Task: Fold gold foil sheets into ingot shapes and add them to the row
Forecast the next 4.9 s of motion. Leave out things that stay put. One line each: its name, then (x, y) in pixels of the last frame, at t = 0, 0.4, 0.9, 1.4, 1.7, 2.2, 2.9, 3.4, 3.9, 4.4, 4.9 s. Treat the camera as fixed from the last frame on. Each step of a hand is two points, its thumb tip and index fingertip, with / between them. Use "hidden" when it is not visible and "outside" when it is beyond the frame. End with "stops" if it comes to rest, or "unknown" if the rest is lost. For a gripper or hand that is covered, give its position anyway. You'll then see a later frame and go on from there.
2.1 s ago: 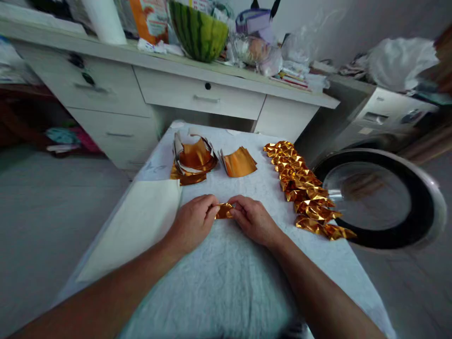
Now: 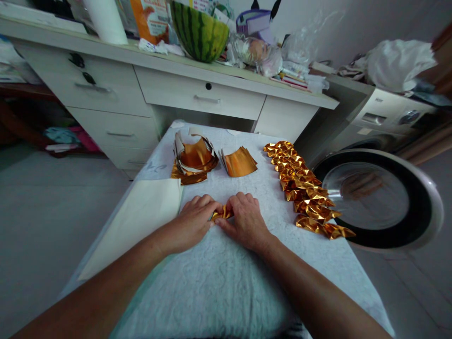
right hand: (216, 220)/(228, 212) (219, 217)/(230, 209) (229, 213)/(235, 201) (236, 210)/(238, 197) (240, 209)/(239, 194) (239, 205)/(242, 191) (214, 217)/(228, 187) (231, 213)/(235, 184) (241, 210)/(239, 184) (238, 208)/(236, 196) (234, 216)/(232, 209)

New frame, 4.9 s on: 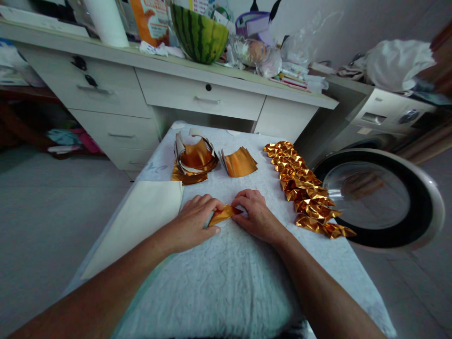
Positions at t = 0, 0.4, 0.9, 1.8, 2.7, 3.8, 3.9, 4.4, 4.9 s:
gold foil sheet: (222, 215) (222, 213) (225, 209) (224, 208) (225, 208) (225, 204) (225, 205) (224, 209) (223, 209)
left hand: (217, 228)/(222, 216) (216, 222)/(221, 215) (217, 215)/(221, 212) (216, 217)/(221, 207) (217, 215)/(222, 197) (213, 206)/(216, 206) stops
right hand: (234, 216)/(232, 209) (234, 215)/(232, 212) (236, 213)/(232, 208) (238, 213)/(231, 207) (239, 214)/(231, 205) (238, 208)/(235, 204) (238, 208)/(235, 205) (236, 209)/(233, 207) (235, 211)/(230, 206)

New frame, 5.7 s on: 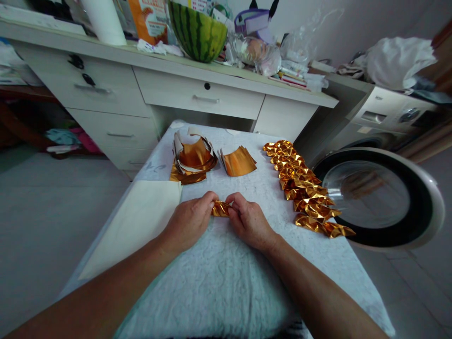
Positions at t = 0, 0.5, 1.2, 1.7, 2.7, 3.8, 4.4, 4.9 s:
gold foil sheet: (220, 208) (221, 209) (223, 209) (228, 208) (313, 178) hidden hidden hidden
left hand: (212, 205)/(216, 205) (213, 206)/(218, 205) (214, 207)/(220, 205) (219, 205)/(222, 199) (217, 212)/(221, 202) stops
right hand: (233, 211)/(227, 207) (232, 210)/(226, 207) (234, 208)/(228, 201) (241, 205)/(237, 206) (319, 174)/(315, 173) (257, 174)/(257, 169) (250, 170)/(254, 171) (260, 165)/(256, 166)

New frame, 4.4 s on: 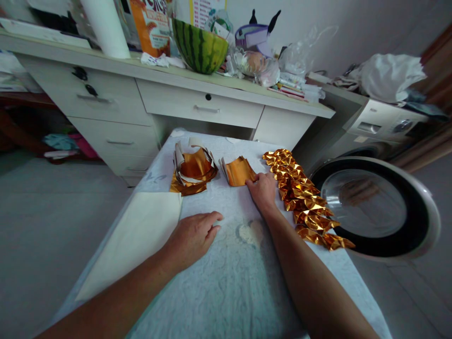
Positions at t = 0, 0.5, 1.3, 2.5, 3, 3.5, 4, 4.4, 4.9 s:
gold foil sheet: (239, 171) (240, 170) (224, 214) (225, 223) (225, 224) (227, 223) (228, 226) (227, 221) (230, 225)
left hand: (216, 227)/(221, 223) (217, 227)/(222, 224) (215, 224)/(208, 187) (215, 221)/(213, 220) (213, 221)/(213, 217) (217, 219)/(218, 208) (221, 220)/(223, 220) (220, 217)/(221, 218) (223, 220)/(225, 224)
right hand: (250, 180)/(254, 181) (260, 175)/(256, 176) (247, 223)/(248, 224) (238, 215)/(240, 202) (236, 215)/(237, 206) (238, 217)/(241, 216) (236, 217)/(242, 217) (239, 212)/(244, 217) (239, 211)/(243, 216)

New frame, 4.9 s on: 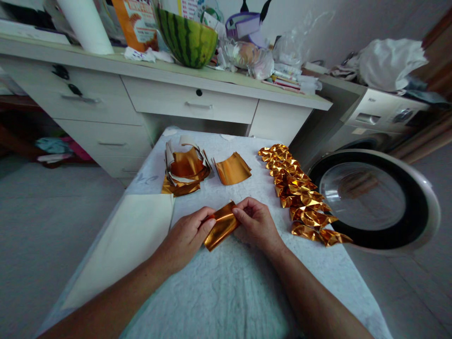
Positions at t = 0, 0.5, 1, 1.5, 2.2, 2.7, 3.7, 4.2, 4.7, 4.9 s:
gold foil sheet: (221, 226) (222, 226) (222, 227) (222, 228) (226, 219) (223, 216) (223, 219) stops
left hand: (215, 220)/(218, 224) (215, 221)/(217, 226) (214, 220)/(217, 227) (214, 219)/(215, 224) (222, 232)/(229, 224) (230, 246)/(238, 227) (226, 246)/(229, 236) (218, 247)/(219, 246) (216, 248)/(216, 253) (216, 248)/(216, 253)
right hand: (233, 210)/(237, 215) (232, 210)/(239, 213) (231, 210)/(233, 212) (231, 211)/(234, 216) (238, 211)/(237, 203) (238, 209)/(236, 211) (240, 215)/(237, 211) (221, 228)/(236, 212) (243, 222)/(247, 202) (246, 223)/(246, 201)

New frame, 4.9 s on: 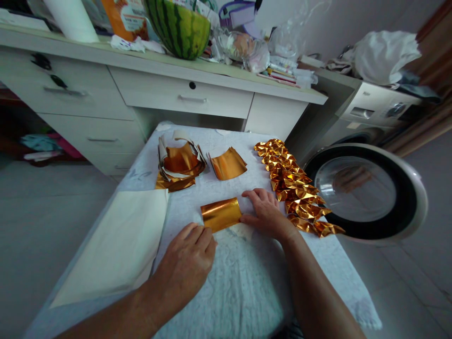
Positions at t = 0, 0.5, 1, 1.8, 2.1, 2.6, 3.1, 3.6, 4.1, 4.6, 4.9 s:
left hand: (211, 242)/(211, 247) (207, 239)/(222, 231) (211, 240)/(213, 243) (217, 233)/(220, 223) (217, 232)/(219, 225) (212, 224)/(216, 229) (211, 222)/(212, 228) (209, 219)/(208, 226) stops
right hand: (242, 218)/(242, 196) (245, 210)/(238, 191) (227, 223)/(227, 191) (239, 225)/(231, 216) (236, 221)/(230, 218) (239, 219)/(232, 220) (238, 217)/(236, 223) (236, 214)/(237, 219) stops

